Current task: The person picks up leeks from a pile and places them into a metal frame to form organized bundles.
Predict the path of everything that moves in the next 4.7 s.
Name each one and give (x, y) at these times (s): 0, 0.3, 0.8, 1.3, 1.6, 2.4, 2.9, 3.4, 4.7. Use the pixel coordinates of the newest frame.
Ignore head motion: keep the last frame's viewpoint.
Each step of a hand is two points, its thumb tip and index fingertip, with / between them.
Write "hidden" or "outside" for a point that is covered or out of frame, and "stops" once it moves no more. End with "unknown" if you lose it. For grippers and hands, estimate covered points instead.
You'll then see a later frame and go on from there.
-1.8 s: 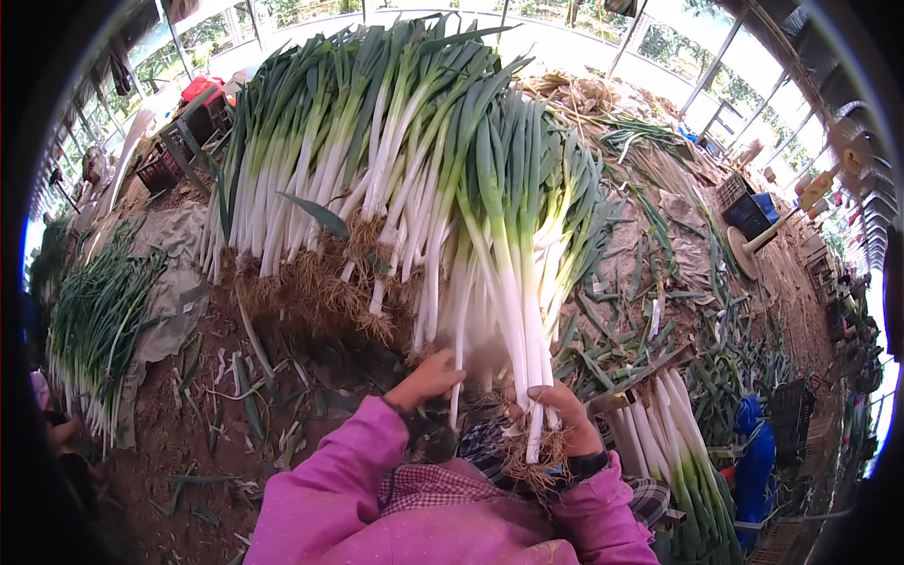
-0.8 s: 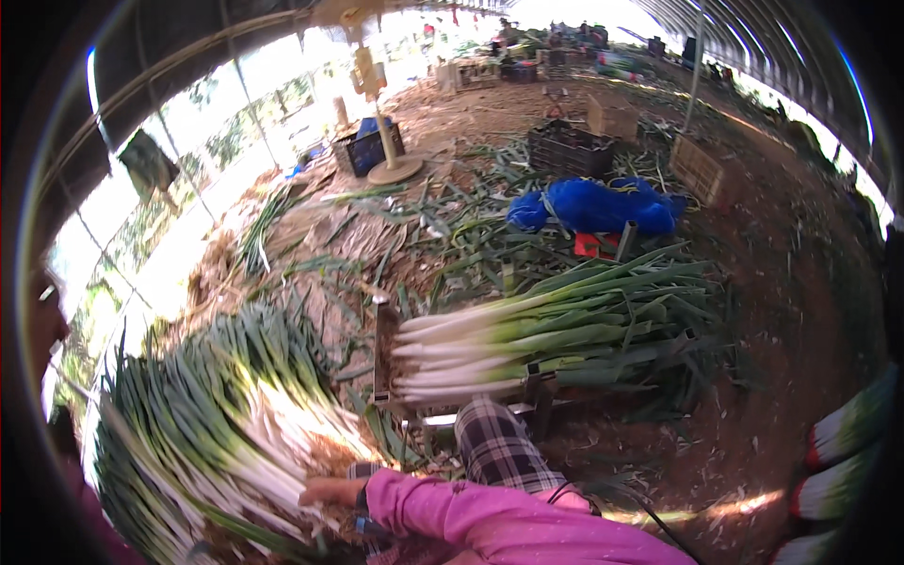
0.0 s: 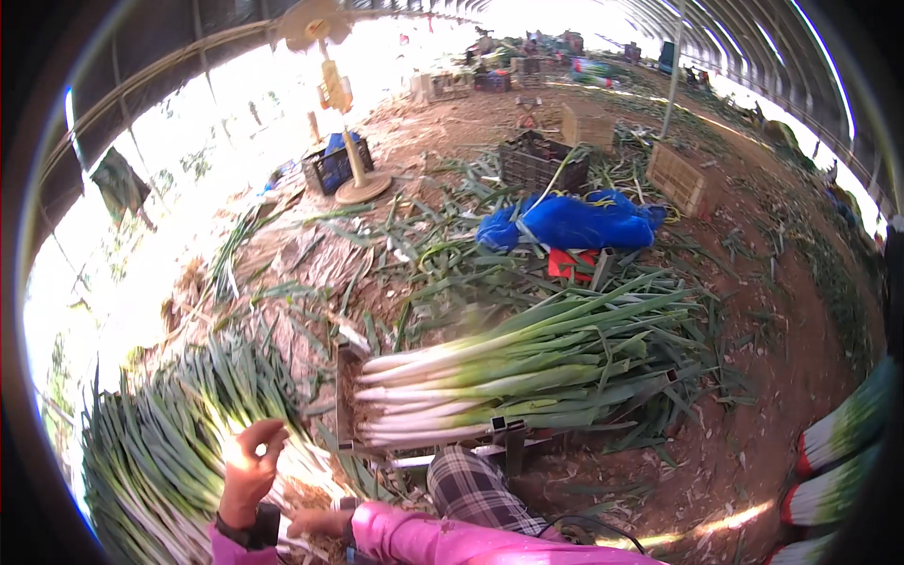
bunch of leeks: (198, 473) (221, 489) (224, 508) (215, 524) (221, 559) (198, 548) (520, 318) (511, 373) (497, 378)
left hand: (279, 433)/(279, 425) (227, 548)/(225, 544) (274, 555)/(259, 564) (278, 564)/(274, 555) outside unknown
right hand: (303, 535)/(287, 535) (319, 543)/(298, 538) (299, 548)/(298, 545) outside outside (206, 504)/(176, 507) (611, 307)/(575, 297) (584, 364)/(591, 371) (511, 334)/(513, 320)

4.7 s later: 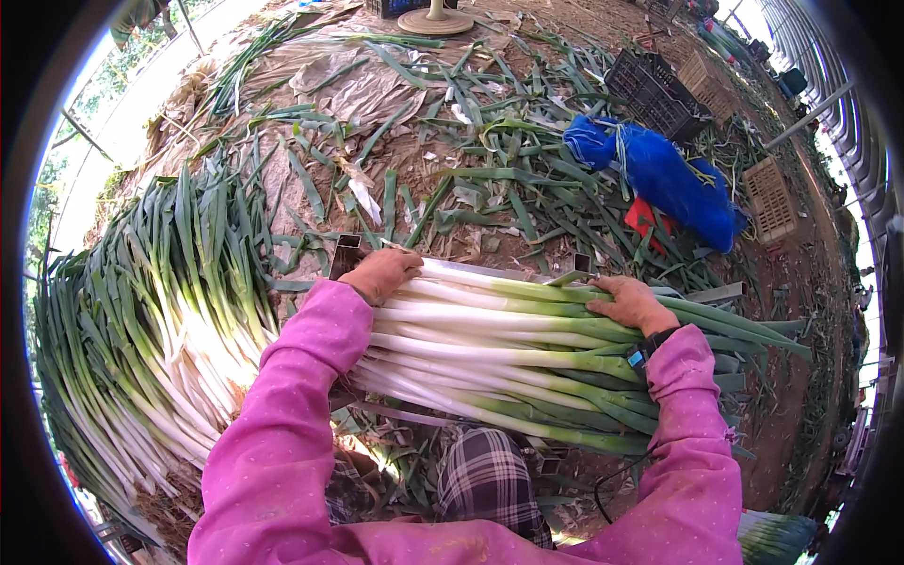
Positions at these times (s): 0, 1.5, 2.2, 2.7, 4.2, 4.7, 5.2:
long thick leek: (530, 290) (543, 296) (532, 290) (537, 290) (553, 291) (544, 286) (562, 294)
left hand: (419, 269)/(417, 263) (448, 366)/(453, 348) (432, 273)/(434, 252) (428, 273)/(414, 267) (433, 268)/(436, 253) (418, 270)/(419, 248) (493, 335)/(495, 327)
right hand: (588, 302)/(593, 279) (606, 380)/(605, 346) (612, 307)/(616, 275) (597, 304)/(605, 281) (617, 319)/(616, 290) (601, 303)/(610, 274) (674, 318)/(684, 292)

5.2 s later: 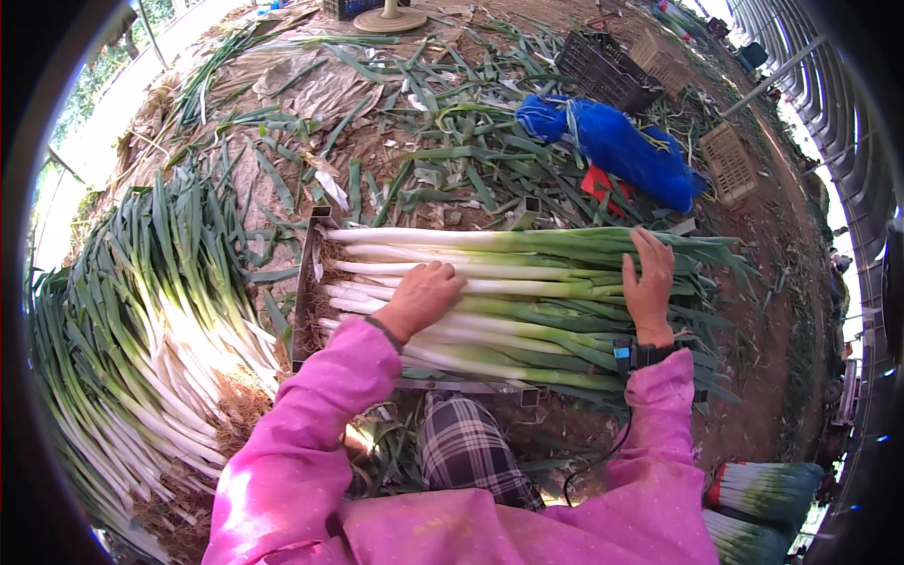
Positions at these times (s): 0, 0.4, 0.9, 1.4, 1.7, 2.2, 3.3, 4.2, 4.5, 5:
leek with short leaves: (501, 270) (522, 279) (547, 336) (501, 366) (505, 348) (503, 331) (503, 331) (492, 321) (475, 303) hidden
left hand: (457, 293)/(458, 284) (481, 282)/(480, 257) (457, 347)/(460, 322) (440, 380)/(445, 346) (439, 355)/(444, 334) (444, 378)/(462, 348) (400, 363)/(406, 346) (428, 321)/(431, 307) (422, 265)/(425, 254) unknown
right hand: (627, 255)/(632, 228) (557, 404)/(563, 396) (555, 342)/(566, 337) (549, 385)/(550, 385) (562, 359)/(564, 351) (573, 370)/(569, 370) (551, 376)/(547, 355) (554, 362)/(554, 343) (551, 370)/(556, 352) (518, 334)/(519, 254)

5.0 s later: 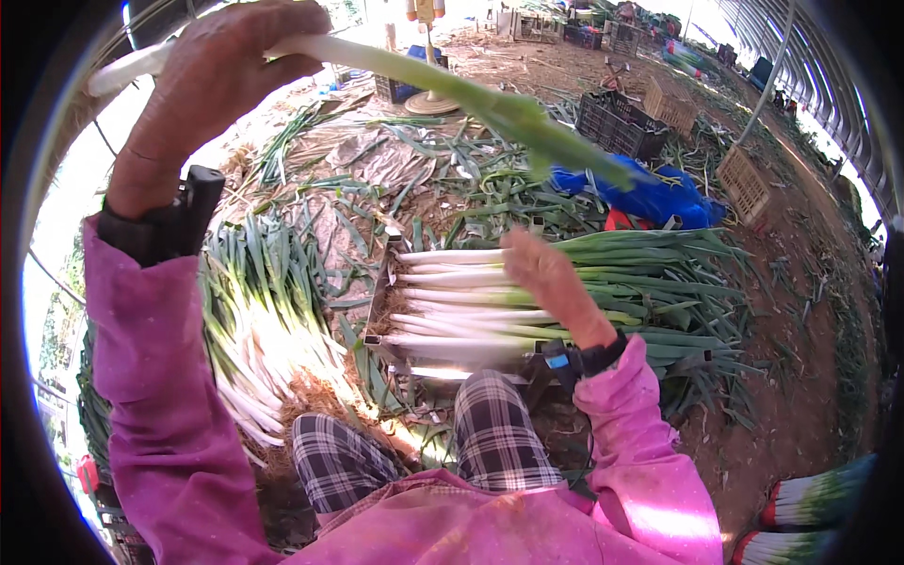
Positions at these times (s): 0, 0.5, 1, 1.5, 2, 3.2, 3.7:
leek with short leaves: (417, 73) (524, 313) (506, 330) (509, 332) (509, 332) hidden hidden
left hand: (299, 59)/(317, 21) (483, 312)/(490, 300) (453, 335)/(456, 328) (410, 318)/(410, 319) (390, 317)/(387, 320) (195, 427)/(185, 426) (204, 414)/(194, 417)
right hand: (506, 263)/(510, 227) (624, 309)/(611, 315) (560, 339)/(559, 328) (558, 339)/(559, 331) (553, 318)/(555, 318) (550, 287)/(547, 273) (617, 319)/(619, 312)

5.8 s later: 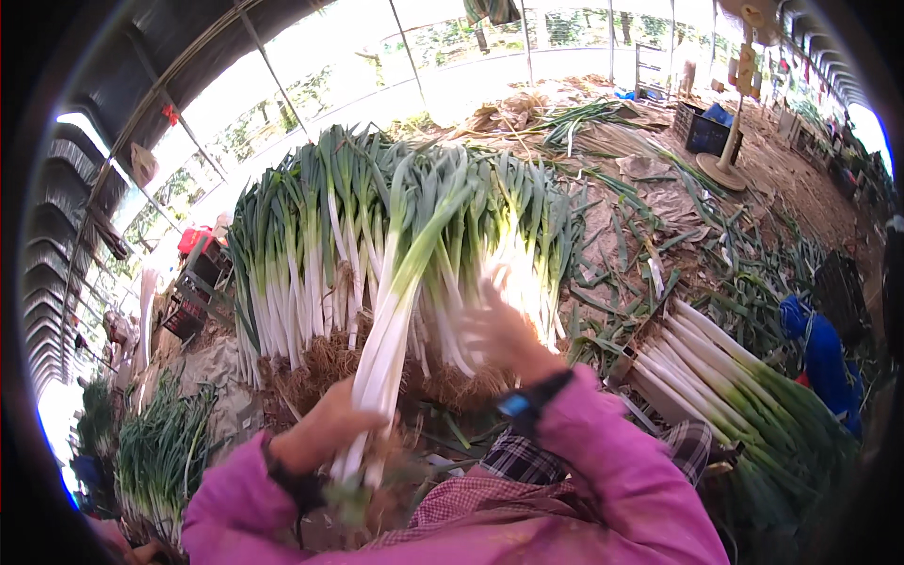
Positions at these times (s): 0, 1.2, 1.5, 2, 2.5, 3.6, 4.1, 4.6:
small bunch of leeks: (403, 290) (761, 408) (736, 413) (734, 403) (742, 416) (734, 416) (727, 418) (716, 404)
short loose leek leaf: (346, 497) (684, 275) (667, 304) (665, 303) (700, 202) hidden hidden hidden
left hand: (384, 419)/(388, 398) (677, 335)/(687, 330) (659, 347)/(665, 341) (653, 316)/(644, 311) (708, 272)/(716, 258) (667, 357)/(661, 354) (701, 385)/(697, 378) (688, 369)/(694, 355)
right hand: (487, 301)/(470, 295) (810, 463)/(791, 456) (784, 477)/(776, 492) (756, 433)/(764, 419) (761, 441)/(771, 424) (752, 436)/(758, 430) (744, 451)/(754, 438) (736, 455)/(757, 429)

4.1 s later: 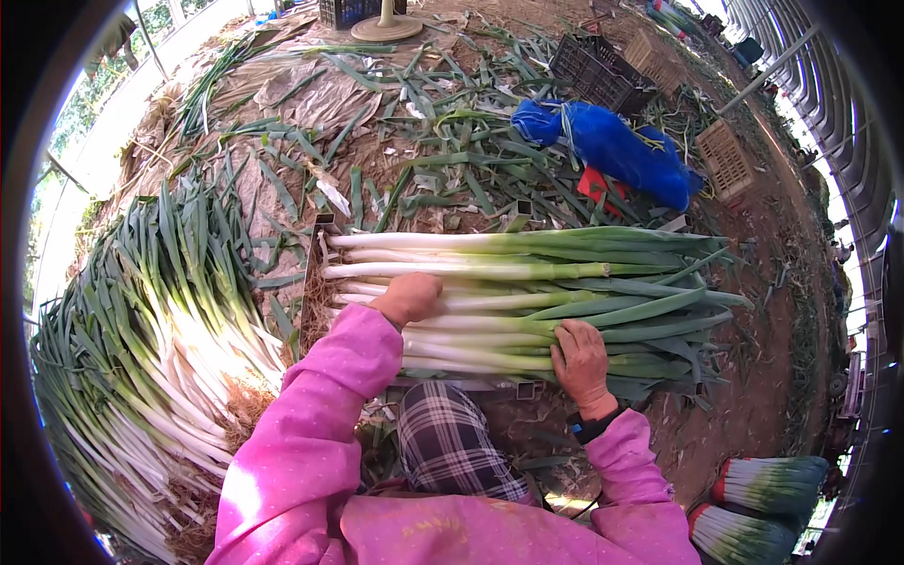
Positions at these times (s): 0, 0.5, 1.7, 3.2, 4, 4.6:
small bunch of leeks: (508, 311) (486, 312) stops
pair of leeks: hidden hidden (154, 424) (141, 402) (482, 227) (481, 268)
left hand: (443, 304)/(435, 296) (412, 303)/(409, 279) (349, 276)/(351, 269) (193, 419)/(183, 423) (349, 289)/(364, 239) (374, 285)/(379, 268)
right hand: (555, 346)/(559, 326) (549, 353)/(557, 310) (556, 318)/(547, 285) (557, 308)/(552, 275) (532, 332)/(539, 298) (541, 323)/(548, 286)

